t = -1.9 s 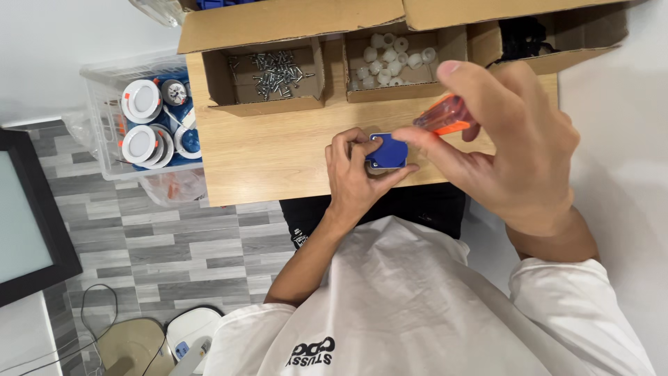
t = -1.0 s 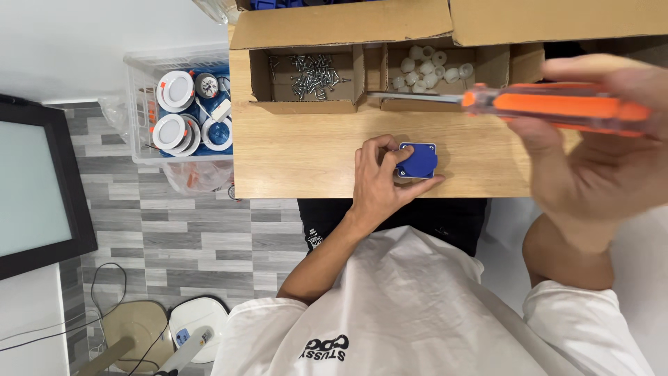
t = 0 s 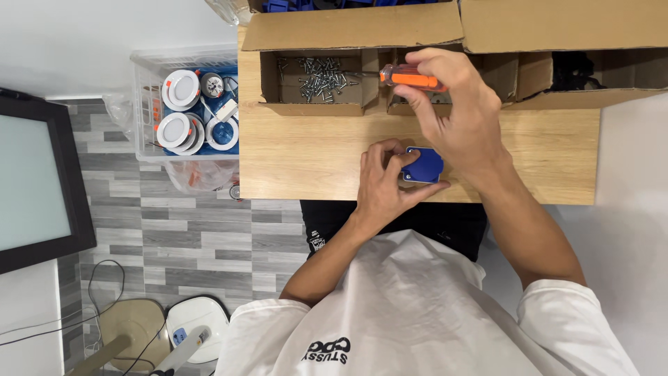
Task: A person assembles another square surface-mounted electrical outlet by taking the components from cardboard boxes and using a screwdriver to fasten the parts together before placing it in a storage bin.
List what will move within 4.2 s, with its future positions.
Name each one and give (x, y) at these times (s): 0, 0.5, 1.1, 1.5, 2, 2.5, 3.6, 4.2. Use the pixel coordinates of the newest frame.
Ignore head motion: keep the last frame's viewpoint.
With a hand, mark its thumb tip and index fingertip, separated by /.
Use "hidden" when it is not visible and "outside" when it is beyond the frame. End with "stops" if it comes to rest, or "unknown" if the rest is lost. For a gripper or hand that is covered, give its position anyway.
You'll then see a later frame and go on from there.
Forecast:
orange-handled screwdriver: (390, 75) (447, 92) (493, 157) (493, 173) (495, 181) (518, 187) (544, 172) (506, 166)
small silver screw: hidden (349, 72) (363, 142) (364, 166) (375, 173) (398, 190) (442, 179) (447, 175)
left hand: (448, 191)/(415, 158) (448, 195)/(416, 158) (364, 168)/(358, 144) (373, 173)/(373, 165) (375, 178)/(381, 170) (396, 195)/(399, 196) (417, 191)/(432, 166) (425, 197)/(430, 168)
right hand: (401, 92)/(425, 76) (475, 109)/(528, 103) (551, 174)/(592, 164) (544, 188)/(583, 178) (545, 197)/(590, 181) (569, 199)/(632, 169) (603, 178)/(609, 158) (513, 163)/(575, 121)

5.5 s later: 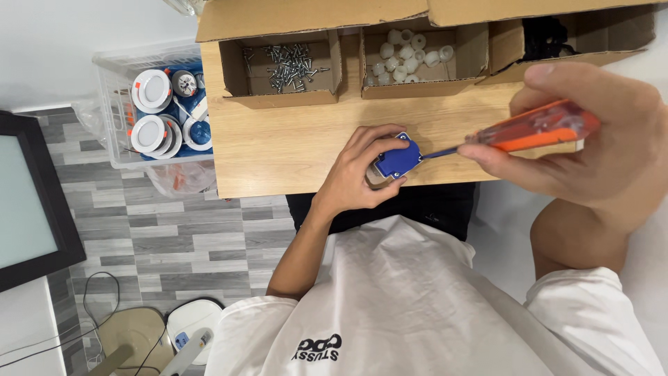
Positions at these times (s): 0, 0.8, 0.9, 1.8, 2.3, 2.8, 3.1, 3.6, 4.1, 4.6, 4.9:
orange-handled screwdriver: (482, 142) (477, 147) (475, 147) (477, 161) (475, 147) (474, 149) (474, 155) (472, 148) (470, 154) stops
right hand: (471, 161)/(538, 80) (496, 172)/(512, 98) (471, 165)/(486, 137) (489, 205)/(508, 144) (466, 171)/(493, 141) (440, 179)/(517, 111) (505, 169)/(498, 119) (455, 168)/(508, 109) (485, 175)/(493, 132) (476, 179)/(492, 135) (438, 167)/(505, 143)

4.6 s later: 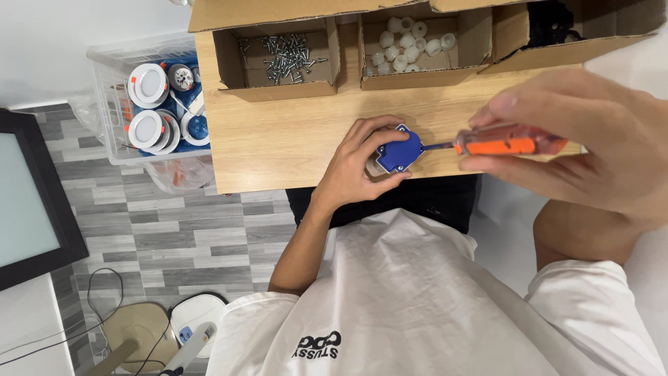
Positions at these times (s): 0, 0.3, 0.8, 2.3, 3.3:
right hand: (477, 170)/(493, 123) (437, 158)/(507, 132) (530, 175)/(465, 135) (493, 176)/(485, 143) (463, 177)/(485, 132)

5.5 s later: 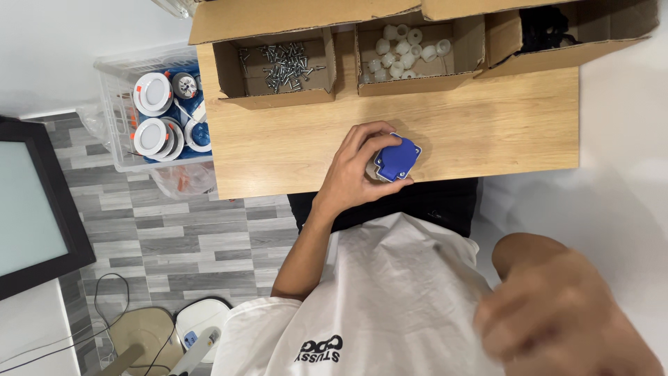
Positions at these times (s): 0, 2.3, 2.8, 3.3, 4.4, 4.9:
left hand: (413, 184)/(403, 146) (416, 183)/(402, 135) (411, 178)/(398, 133) (399, 179)/(399, 146) (398, 179)/(386, 142) (395, 190)/(378, 130)

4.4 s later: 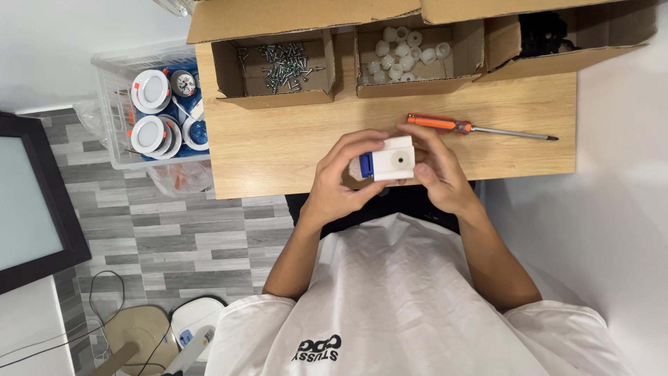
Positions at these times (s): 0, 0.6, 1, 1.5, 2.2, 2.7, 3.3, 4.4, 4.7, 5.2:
white square outlet with blue lid: (389, 161) (395, 160) (395, 165) (391, 169) (393, 166) (391, 172) (400, 166) (390, 172) stops
left hand: (397, 184)/(386, 147) (394, 194)/(378, 134) (397, 199)/(385, 146) (388, 191)/(379, 141) (393, 203)/(372, 138) (393, 200)/(387, 153) (392, 196)/(388, 152) (395, 220)/(374, 136) (391, 211)/(388, 147) (389, 207)/(381, 153)
right hand: (421, 169)/(404, 128) (416, 196)/(415, 141) (417, 182)/(415, 134) (404, 198)/(421, 132) (404, 199)/(417, 140) (401, 208)/(410, 141) (399, 203)/(423, 142) (399, 203)/(410, 141) (388, 201)/(406, 153) (393, 210)/(406, 142)

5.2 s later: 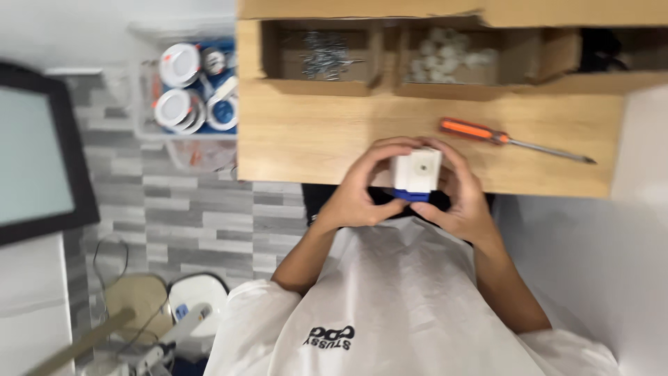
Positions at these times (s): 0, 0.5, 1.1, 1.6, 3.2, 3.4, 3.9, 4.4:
white square outlet with blue lid: (415, 174) (387, 171) (130, 75) (213, 97) hidden hidden hidden hidden
blue socket cover with black terminal block: hidden hidden hidden hidden hidden hidden outside (412, 160)
left hand: (415, 207)/(416, 151) (396, 211)/(392, 141) (157, 80)/(122, 65) (243, 104)/(201, 83) unknown
right hand: (416, 210)/(439, 144) (392, 197)/(405, 178) (396, 178)/(392, 173) (393, 175)/(390, 174) (399, 178)/(397, 173) (402, 177)/(400, 173) (454, 170)/(451, 166) (609, 69)/(619, 45)

